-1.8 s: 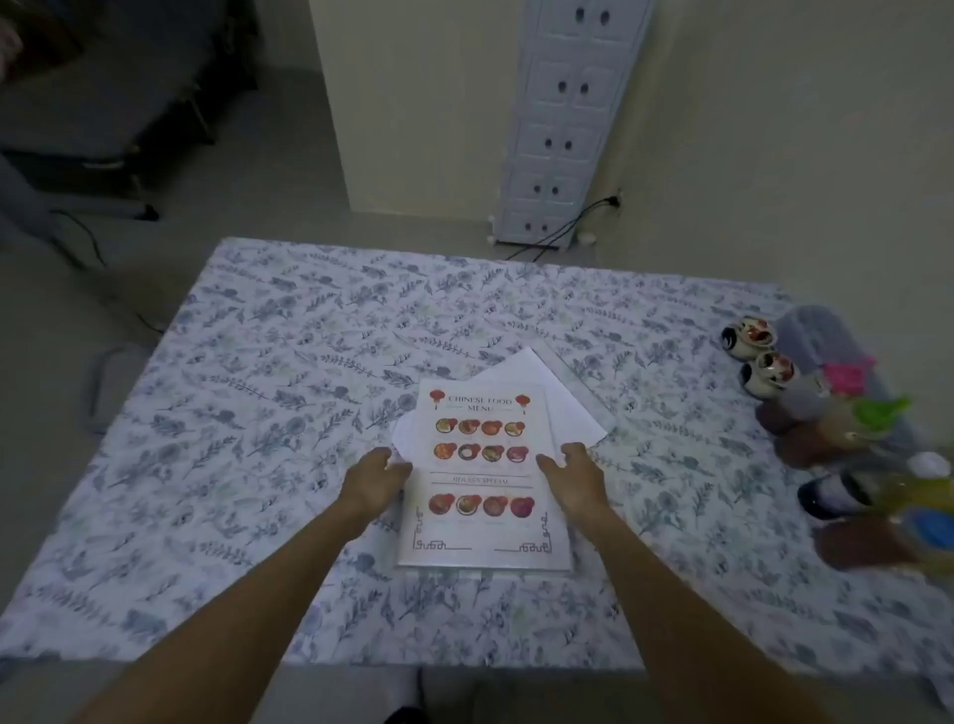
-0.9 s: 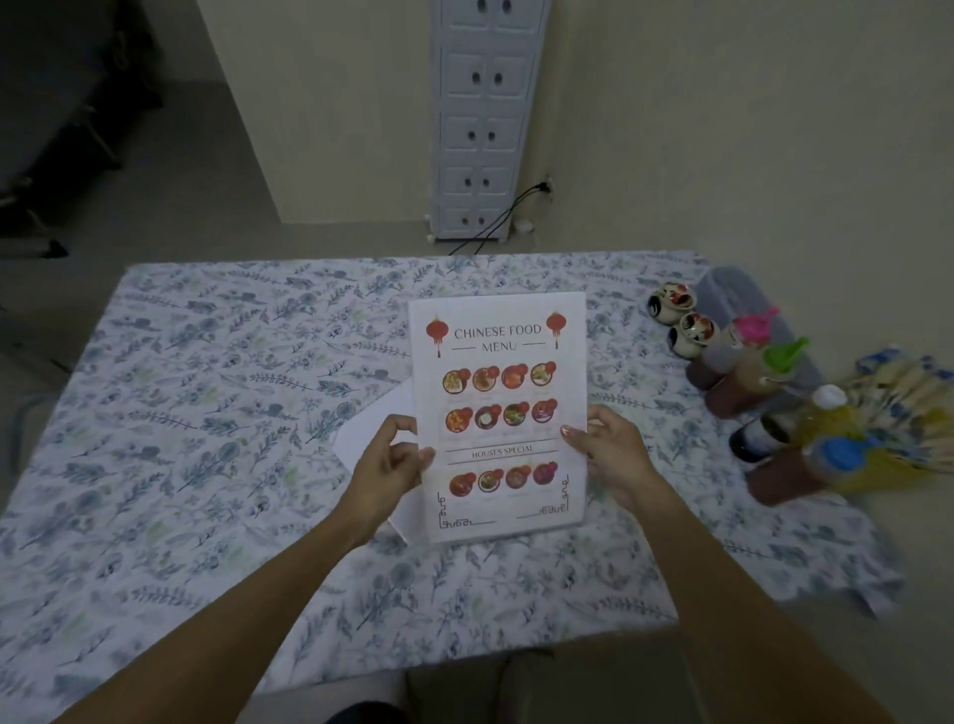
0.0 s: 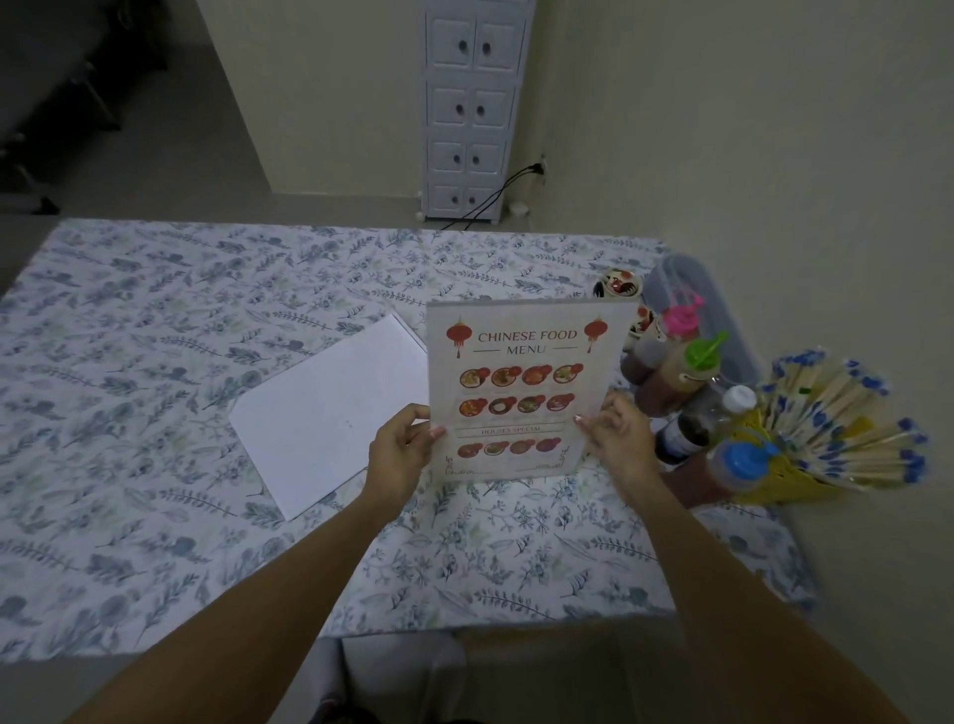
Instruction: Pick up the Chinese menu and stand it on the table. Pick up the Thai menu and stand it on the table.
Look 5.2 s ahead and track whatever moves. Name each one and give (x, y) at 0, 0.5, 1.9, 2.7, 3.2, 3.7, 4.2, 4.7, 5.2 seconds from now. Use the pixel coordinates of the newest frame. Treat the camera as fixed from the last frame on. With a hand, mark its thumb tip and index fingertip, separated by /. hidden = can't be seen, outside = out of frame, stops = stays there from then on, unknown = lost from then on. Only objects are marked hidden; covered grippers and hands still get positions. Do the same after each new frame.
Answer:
Thai menu with dish photos: (337, 413) (337, 413) (388, 436) (340, 358) (267, 371) (247, 398) (219, 401) (182, 399) (182, 399)
left hand: (437, 426)/(444, 424) (418, 434)/(427, 421) (264, 376)/(268, 369) (183, 319)/(202, 318) (106, 368)/(107, 373) (98, 408)/(108, 412) (101, 413)/(106, 404) (200, 456)/(208, 433) (424, 418)/(423, 388)
right hand: (577, 421)/(588, 412) (587, 439)/(603, 430) (332, 453)/(378, 436) (327, 363)/(321, 359) (284, 356)/(281, 373) (288, 394)/(289, 391) (279, 395)/(288, 416) (362, 422)/(354, 422) (614, 414)/(600, 417)

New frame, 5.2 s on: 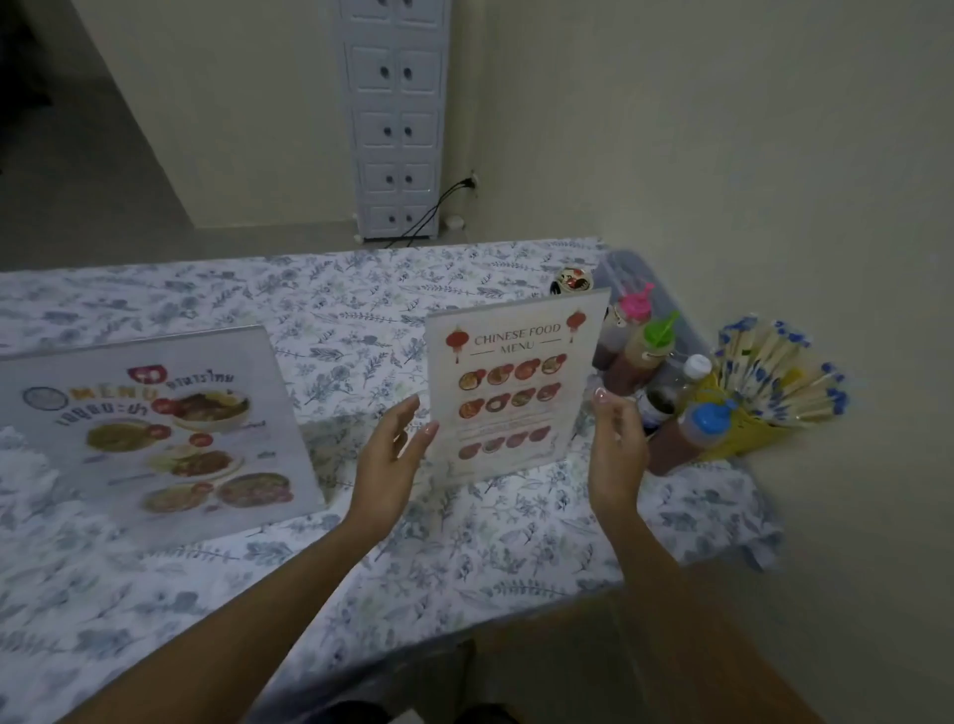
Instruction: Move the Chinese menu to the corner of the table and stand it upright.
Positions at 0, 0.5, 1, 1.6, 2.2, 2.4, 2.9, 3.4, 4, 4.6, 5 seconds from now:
Chinese menu with red lanterns: (511, 393) (512, 391) (487, 346) (542, 160) (563, 195) stops
left hand: (431, 423)/(422, 397) (450, 420)/(451, 414) (420, 363)/(424, 359) (489, 171)/(485, 166) (526, 203)/(525, 202) (523, 209)/(520, 209) (526, 209)/(522, 208) (526, 221)/(503, 208) (554, 247)/(525, 217) (458, 383)/(425, 326) (281, 499)/(247, 440)
right hand: (604, 392)/(590, 397) (562, 389)/(561, 382) (543, 351)/(543, 348) (591, 161)/(588, 170) (597, 201)/(595, 201) (594, 205)/(594, 202) (596, 204)/(594, 208) (599, 218)/(613, 213) (605, 237)/(624, 209) (552, 375)/(589, 324) (403, 461)/(430, 402)

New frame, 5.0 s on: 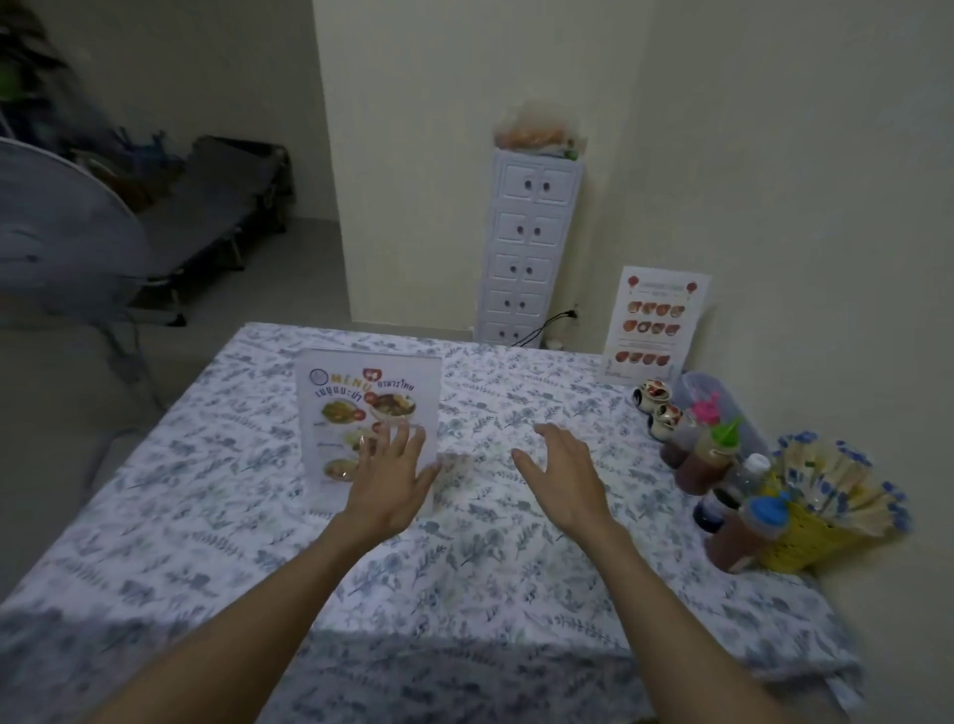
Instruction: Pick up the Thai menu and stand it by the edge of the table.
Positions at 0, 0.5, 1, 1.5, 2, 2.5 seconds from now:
Thai menu with dish photos: (368, 430) (368, 430) (366, 425) (302, 366) (253, 288) (263, 286)
left hand: (436, 458)/(419, 423) (314, 418)/(281, 398) (312, 426)/(318, 418) (251, 360)/(256, 359) (216, 287)/(217, 283) (228, 285)/(229, 281)
right hand: (516, 448)/(536, 424) (429, 422)/(444, 415) (418, 425)/(418, 423) (348, 358)/(349, 355) (294, 288)/(295, 288) (298, 284)/(304, 287)

